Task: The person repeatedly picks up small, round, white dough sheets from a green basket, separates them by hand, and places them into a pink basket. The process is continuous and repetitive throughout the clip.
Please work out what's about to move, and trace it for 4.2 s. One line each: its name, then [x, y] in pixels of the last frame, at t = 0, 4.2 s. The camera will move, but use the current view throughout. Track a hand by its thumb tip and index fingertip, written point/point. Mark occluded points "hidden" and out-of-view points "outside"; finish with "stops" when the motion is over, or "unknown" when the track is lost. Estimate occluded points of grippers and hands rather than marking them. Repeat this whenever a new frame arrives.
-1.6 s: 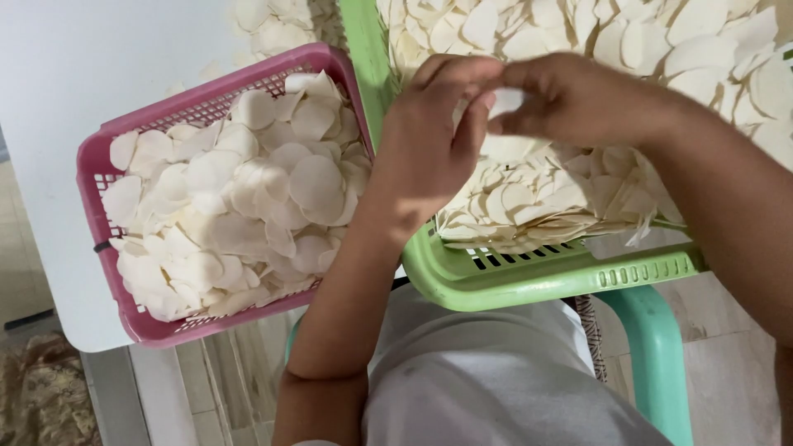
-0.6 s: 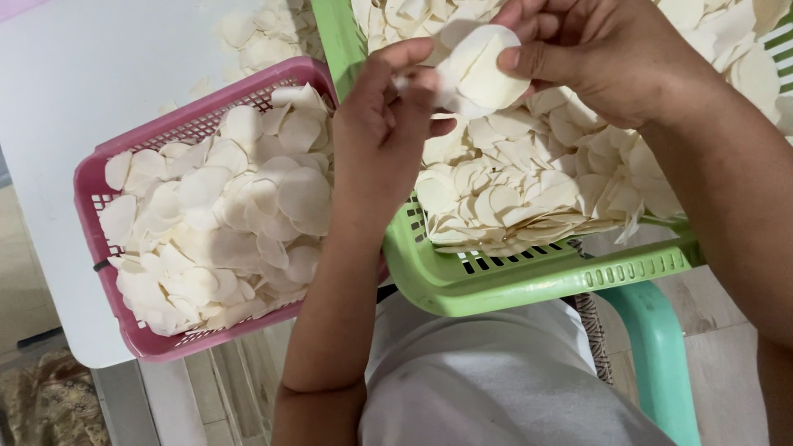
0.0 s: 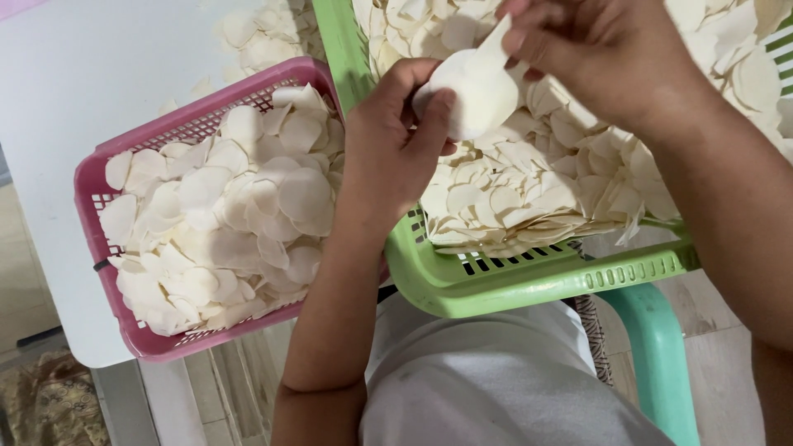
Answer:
stack of white round dough sheets: [471, 93] [347, 176]
left hand: [446, 98]/[450, 76] [339, 185]/[333, 179]
right hand: [508, 40]/[504, 22] [684, 149]/[656, 107]

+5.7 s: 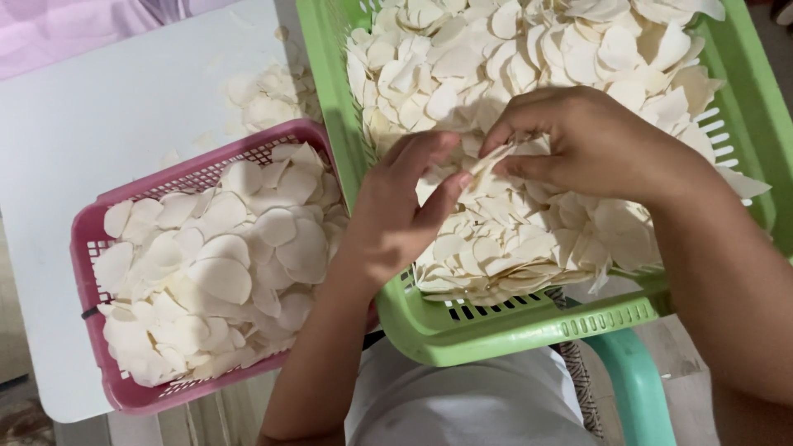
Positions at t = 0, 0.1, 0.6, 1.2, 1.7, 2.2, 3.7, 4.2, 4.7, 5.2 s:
stack of white round dough sheets: [488, 165] [478, 174] [457, 184] [474, 187] [469, 177] [483, 194] [476, 181] [474, 186] [468, 188] [471, 176]
left hand: [462, 173]/[464, 146] [471, 193]/[471, 150] [457, 195]/[456, 159] [450, 199]/[454, 169] [398, 176]/[416, 151] [467, 209]/[460, 165] [430, 184]/[423, 167] [419, 184]/[415, 179] [464, 207]/[424, 160] [395, 178]/[412, 161]
right hand: [502, 173]/[486, 154] [499, 182]/[481, 166] [478, 171]/[438, 165] [481, 161]/[438, 147] [490, 190]/[445, 138] [479, 200]/[440, 153] [479, 156]/[469, 163] [477, 160]/[466, 171] [462, 177]/[451, 183] [481, 152]/[471, 160]

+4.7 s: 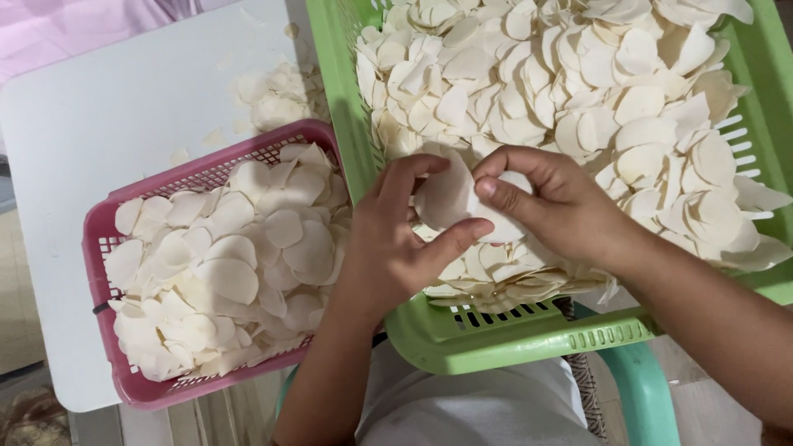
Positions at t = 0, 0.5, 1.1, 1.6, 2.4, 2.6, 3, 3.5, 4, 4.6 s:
stack of white round dough sheets: [486, 202] [489, 189] [484, 197] [469, 196] [467, 199] [466, 194] [465, 193] [457, 192] [471, 169] [486, 177]
few thin white dough sheets: hidden [444, 185] [278, 183] [252, 191] stops
thin white dough sheet: hidden hidden hidden hidden hidden hidden hidden hidden [402, 152] [335, 176]
left hand: [481, 222]/[441, 173] [411, 191]/[428, 173] [268, 200]/[275, 178] [399, 215]/[391, 183] [292, 93]/[303, 116] [272, 100]/[262, 67] [290, 67]/[292, 78] [313, 94]/[302, 65] [386, 169]/[386, 161] [329, 190]/[317, 167]
right hand: [479, 190]/[467, 195] [499, 163]/[488, 171] [486, 192]/[453, 167] [470, 214]/[448, 171] [472, 211]/[455, 178] [472, 201]/[470, 174] [468, 201]/[466, 185] [467, 208]/[465, 200] [477, 197]/[460, 159] [485, 196]/[454, 154]

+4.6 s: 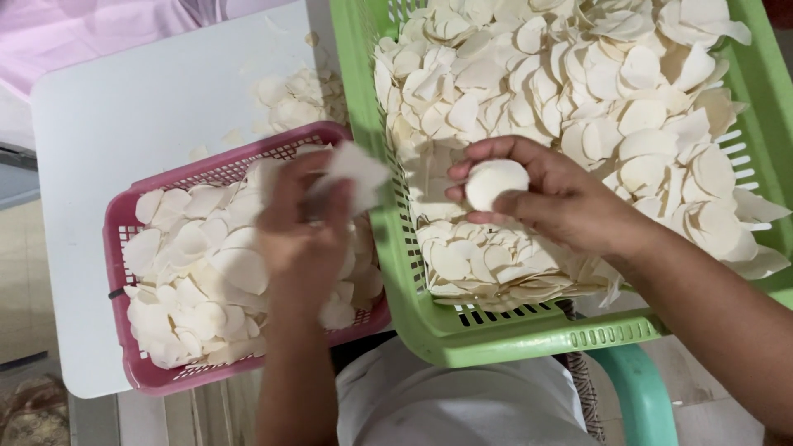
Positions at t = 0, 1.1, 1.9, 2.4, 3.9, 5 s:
stack of white round dough sheets: [496, 185] [482, 203] [504, 187] [471, 194] hidden hidden
stack of white round dough sheets: hidden hidden hidden hidden [528, 110] [509, 167]
left hand: [346, 190]/[336, 168] [463, 194]/[455, 192] [313, 194]/[320, 173] [469, 214]/[469, 176] [474, 174]/[467, 130] [459, 188]/[464, 178]
right hand: [493, 202]/[465, 161] [473, 220]/[450, 177] [519, 208]/[484, 154] [484, 202]/[449, 189] [550, 115]/[550, 123] [512, 172]/[488, 130]

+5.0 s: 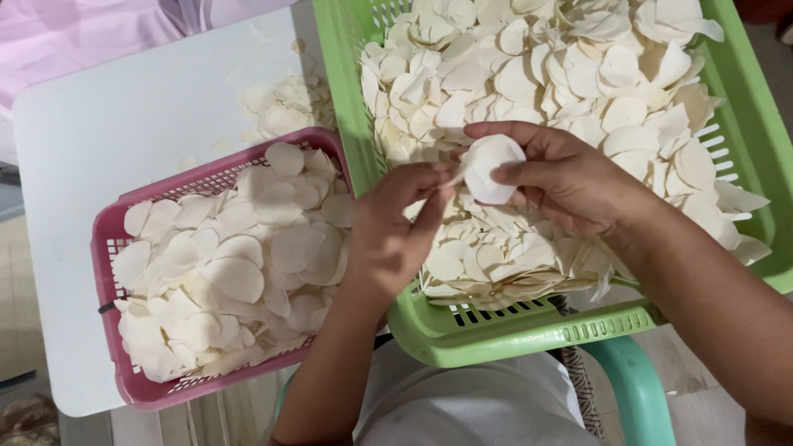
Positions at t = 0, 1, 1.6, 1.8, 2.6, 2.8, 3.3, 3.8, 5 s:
stack of white round dough sheets: [492, 168] [477, 190] [459, 181] [456, 175] [453, 176] [457, 185] [293, 196] hidden hidden
left hand: [443, 191]/[448, 181] [454, 192]/[444, 148] [439, 189]/[429, 158] [428, 180]/[408, 141] [438, 190]/[432, 157] [447, 192]/[447, 158] [291, 197]/[280, 192] [365, 191]/[342, 156] [487, 212]/[467, 185]
right hand: [495, 173]/[470, 132] [474, 184]/[471, 182] [480, 183]/[463, 154] [488, 190]/[464, 137] [487, 157]/[471, 139] [478, 171]/[469, 152] [496, 193]/[490, 177] [484, 206]/[488, 186] [487, 168]/[465, 148]

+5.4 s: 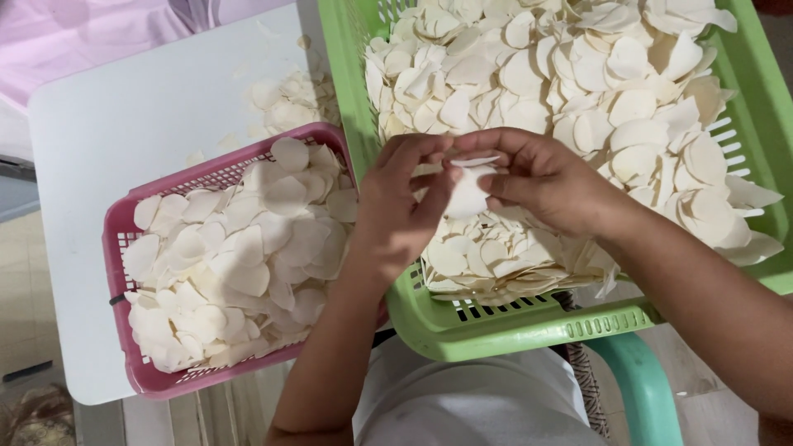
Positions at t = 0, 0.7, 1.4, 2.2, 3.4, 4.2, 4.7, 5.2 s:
stack of white round dough sheets: [468, 186] [466, 194] [469, 180] [277, 208] [268, 237] [268, 237] [268, 237] hidden
small bunch of white dough sheets: hidden hidden hidden [512, 152] [483, 176] [452, 178] [463, 178] [317, 188]
left hand: [454, 168]/[447, 147] [330, 109]/[324, 74] [458, 183]/[452, 146] [272, 216]/[257, 180] [464, 176]/[471, 163] [454, 167]/[463, 152] [475, 183]/[473, 167] [327, 170]/[323, 166]
right hand: [482, 186]/[462, 144] [484, 201]/[459, 129] [480, 191]/[473, 106] [523, 195]/[513, 176] [514, 156]/[497, 146] [503, 209]/[495, 207] [492, 191]/[491, 162] [498, 220]/[492, 200]

